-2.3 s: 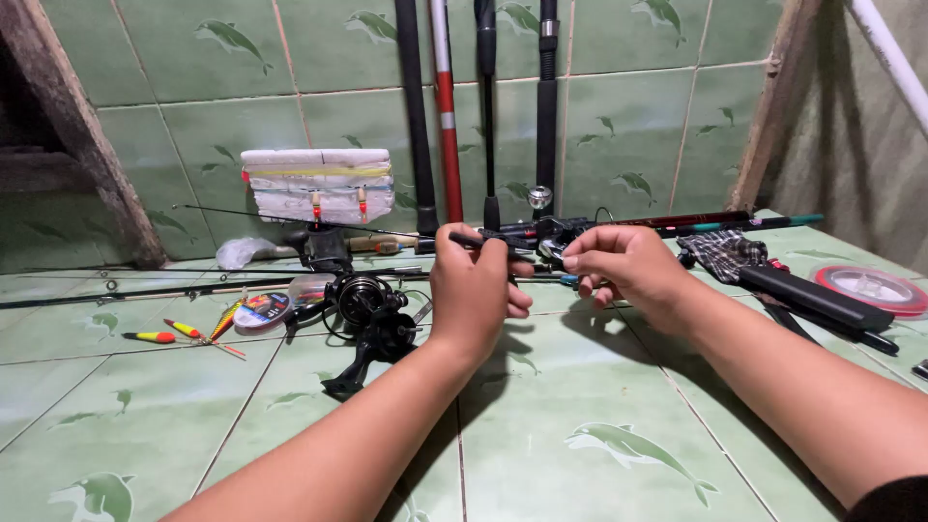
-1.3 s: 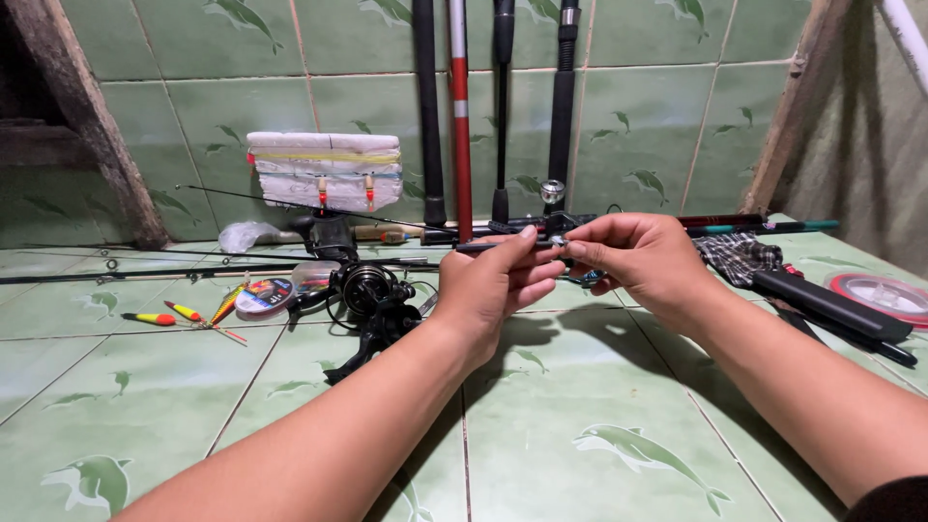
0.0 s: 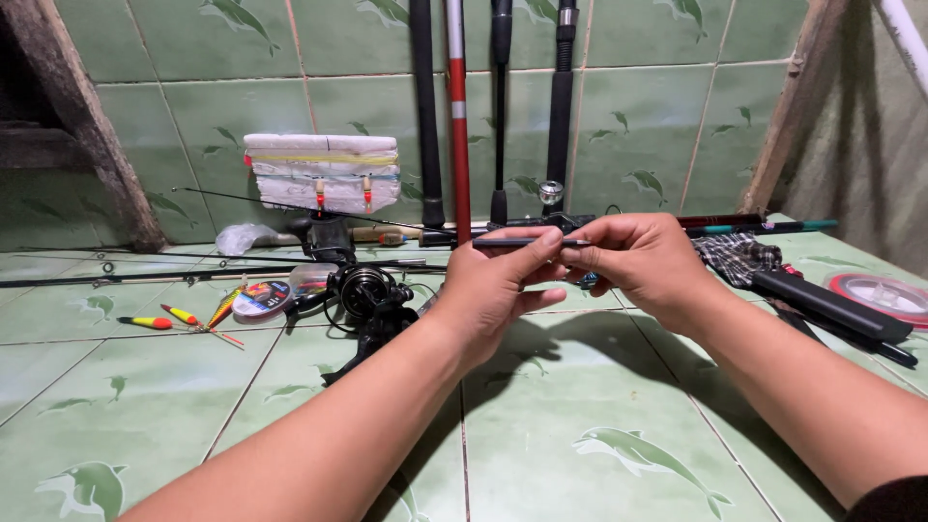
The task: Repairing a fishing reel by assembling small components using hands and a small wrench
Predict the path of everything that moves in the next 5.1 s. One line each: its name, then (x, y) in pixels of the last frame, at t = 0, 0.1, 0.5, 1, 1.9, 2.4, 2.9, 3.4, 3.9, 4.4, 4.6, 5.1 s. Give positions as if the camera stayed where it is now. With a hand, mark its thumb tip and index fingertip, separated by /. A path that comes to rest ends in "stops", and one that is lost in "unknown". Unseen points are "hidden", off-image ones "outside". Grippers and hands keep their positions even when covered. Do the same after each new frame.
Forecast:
slim black screwdriver: (525, 242) (523, 236) (600, 220) (549, 248) (454, 301) (578, 228) (563, 298) (581, 321) stops
black spinning reel without spool: (380, 331) (380, 331) (380, 331) (380, 331) (400, 328) (508, 260) (545, 335) (537, 342) (520, 348) stops
left hand: (558, 233)/(552, 235) (551, 227)/(546, 230) (496, 181)/(476, 171) (403, 229)/(412, 231) (380, 284)/(392, 285) (506, 308)/(498, 275) (547, 354)/(542, 327) (554, 332)/(532, 295) (699, 318)/(676, 306) (830, 418)/(817, 388) (775, 398)/(768, 374) (432, 290)/(428, 291)
right hand: (565, 255)/(567, 242) (560, 251)/(559, 225) (645, 176)/(630, 187) (573, 222)/(576, 242) (430, 314)/(440, 329) (533, 247)/(538, 254) (578, 323)/(567, 299) (646, 244)/(639, 233) (832, 268)/(829, 276) (903, 300)/(902, 309) (821, 289)/(817, 294) (496, 274)/(487, 271)

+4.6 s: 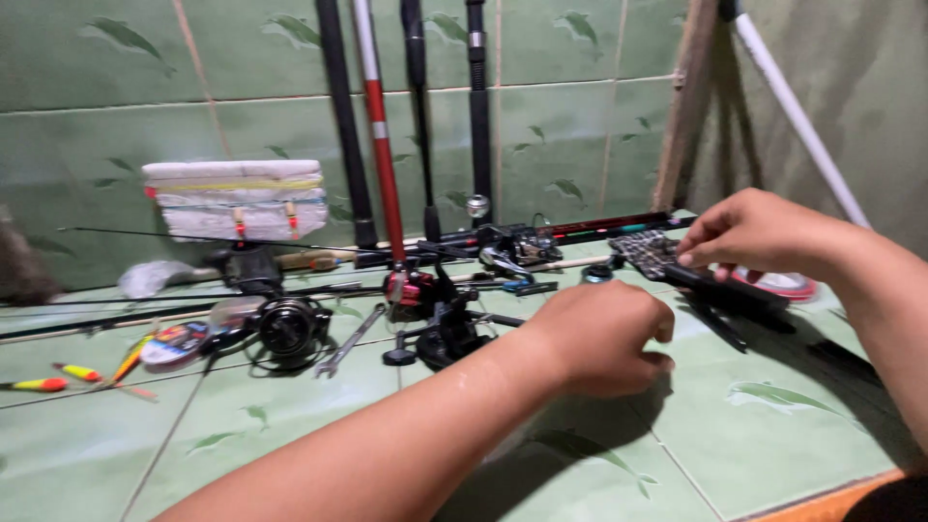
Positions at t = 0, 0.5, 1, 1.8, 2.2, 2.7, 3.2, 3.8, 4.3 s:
black spinning reel without spool: (451, 334) (451, 334) (451, 334) (451, 334) (451, 334) (412, 331) (453, 283) (391, 212) (390, 206)
small silver wrench: (349, 341) (349, 341) hidden hidden (281, 369) (471, 215) (518, 208) (471, 226) (449, 243)
left hand: (655, 366)/(651, 346) (329, 305)/(328, 307) (291, 367)/(277, 377) (262, 413)/(249, 411) (247, 403)/(236, 409) (397, 328)/(390, 290) (456, 315)/(438, 301) (397, 231)/(365, 183) (389, 220)/(357, 175)
right hand: (692, 264)/(691, 268) (395, 282)/(386, 279) (321, 364)/(335, 343) (292, 388)/(296, 380) (278, 374)/(281, 364) (470, 219)/(468, 211) (516, 202)/(507, 212) (460, 229)/(446, 214) (433, 227)/(418, 208)

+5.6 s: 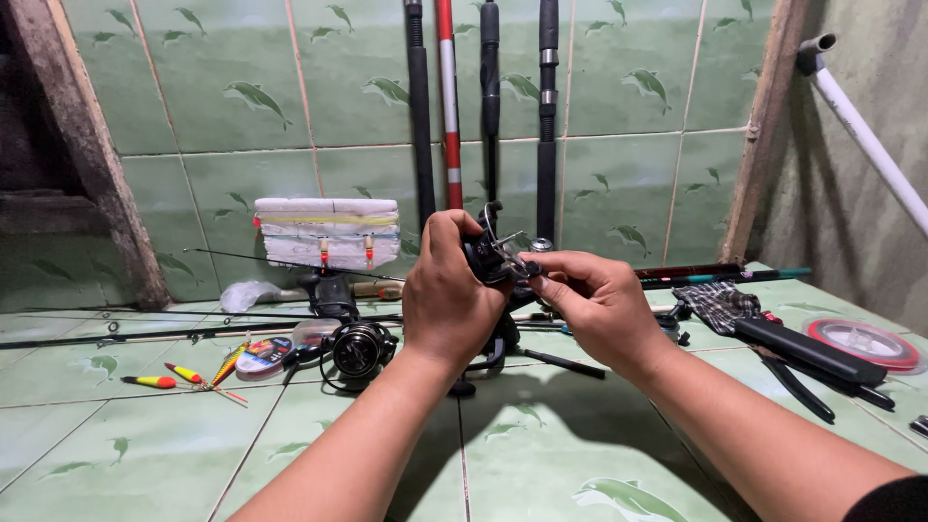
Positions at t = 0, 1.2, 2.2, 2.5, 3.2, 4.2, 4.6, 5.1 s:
black spinning reel without spool: (490, 258) (474, 240) (484, 261) (476, 263) (473, 266) stops
small silver wrench: (542, 290) hidden (538, 269) (534, 273) (531, 273) (519, 280) stops
left hand: (506, 266)/(472, 232) (491, 254)/(458, 222) (504, 277)/(484, 232) (500, 289)/(489, 237) (498, 288)/(490, 239) (496, 290)/(484, 245) (498, 287)/(485, 246) (491, 284)/(472, 244)
right hand: (539, 278)/(520, 258) (532, 254)/(520, 233) (538, 266)/(542, 265) (528, 270)/(531, 267) (527, 270)/(530, 270) (519, 276)/(520, 285) (521, 273)/(520, 278) (513, 277)/(513, 285)

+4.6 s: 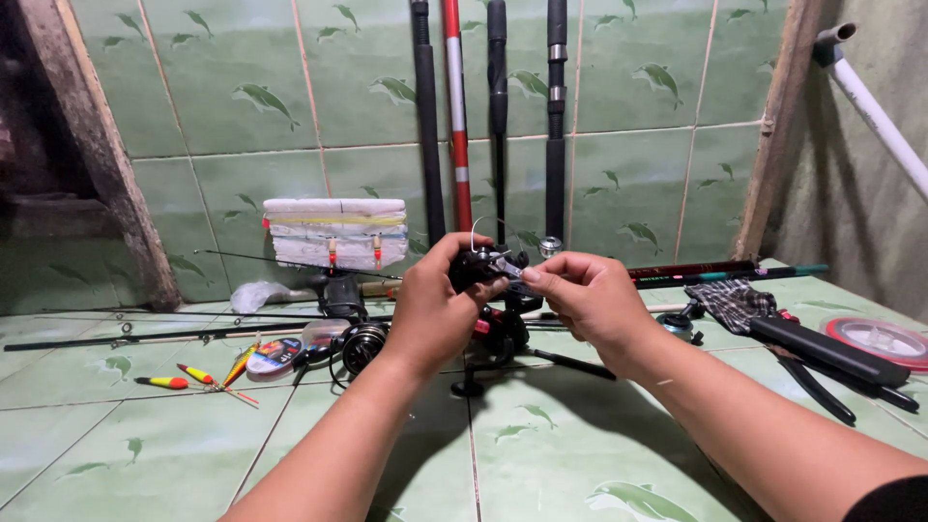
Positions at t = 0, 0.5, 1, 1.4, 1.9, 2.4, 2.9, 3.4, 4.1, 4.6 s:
black spinning reel without spool: (480, 265) (476, 265) (455, 257) (461, 245) (474, 247) (470, 250) (467, 255) (479, 251) stops
small silver wrench: (528, 278) (522, 281) (502, 281) (521, 269) (518, 269) (521, 311) (516, 280) (516, 273) (521, 271) (514, 273)
left hand: (507, 289)/(493, 247) (500, 286)/(479, 245) (472, 267)/(444, 235) (488, 260)/(464, 220) (501, 268)/(476, 225) (482, 266)/(464, 228) (484, 265)/(464, 229) (495, 270)/(477, 227) (495, 269)/(484, 220) (500, 272)/(484, 225)
right hand: (530, 274)/(529, 280) (523, 278)/(522, 286) (500, 275)/(509, 294) (530, 261)/(527, 275) (524, 260)/(521, 275) (509, 270)/(506, 293) (524, 270)/(521, 289) (520, 266)/(518, 287) (529, 261)/(527, 285) (521, 269)/(517, 292)

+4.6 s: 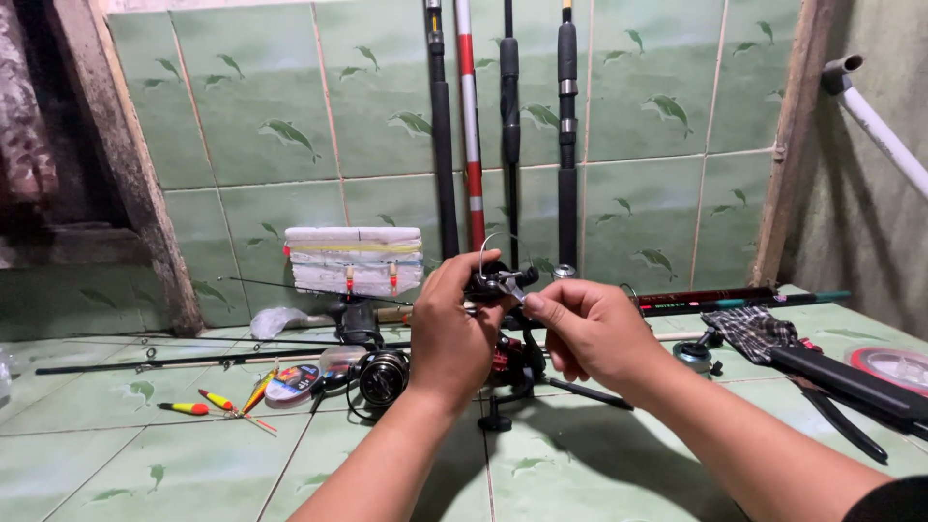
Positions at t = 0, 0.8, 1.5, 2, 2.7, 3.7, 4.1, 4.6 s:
small silver wrench: (528, 302) (529, 310) (528, 314) (527, 314) (541, 298) (518, 359) (546, 332) (536, 303)
left hand: (514, 300)/(498, 255) (488, 307)/(490, 255) (495, 304)/(499, 252) (498, 307)/(497, 260) (511, 303)/(504, 260) (484, 309)/(486, 266) (493, 306)/(486, 261) (511, 299)/(499, 258)
right hand: (534, 297)/(531, 320) (538, 305)/(535, 328) (534, 303)/(526, 329) (532, 306)/(531, 327) (551, 295)/(545, 309) (507, 315)/(506, 338) (534, 300)/(531, 321) (543, 297)/(540, 315)

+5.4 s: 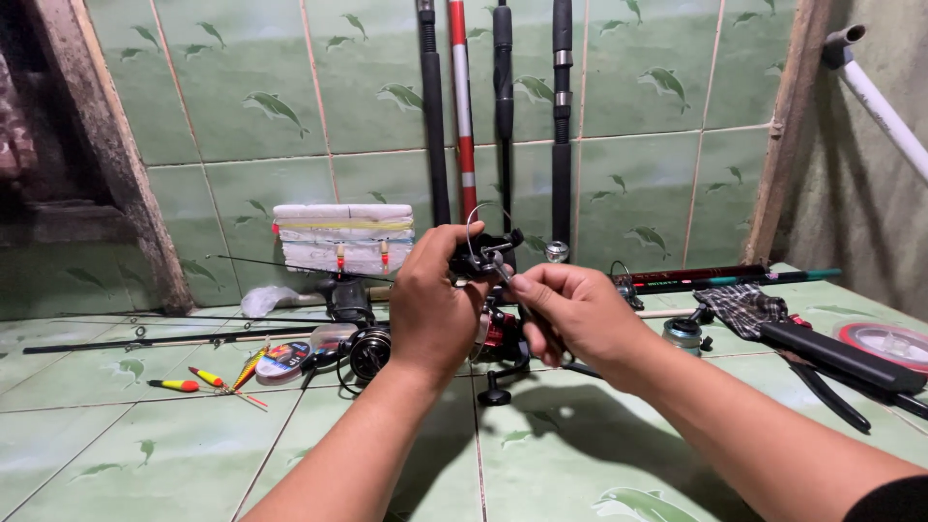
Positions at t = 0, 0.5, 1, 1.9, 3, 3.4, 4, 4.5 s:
small silver wrench: (531, 309) (523, 322) (531, 282) (534, 306) (518, 344) (528, 289) (527, 324) (539, 322)
left hand: (502, 272)/(481, 232) (474, 278)/(463, 237) (503, 278)/(478, 239) (488, 285)/(478, 242) (488, 286)/(481, 240) (486, 280)/(480, 236) (483, 295)/(487, 241) (488, 284)/(481, 240)
right hand: (520, 278)/(516, 303) (513, 282)/(506, 304) (537, 270)/(531, 288) (531, 289)/(529, 302) (512, 296)/(516, 326) (533, 283)/(529, 305) (517, 296)/(516, 319) (531, 293)/(529, 316)

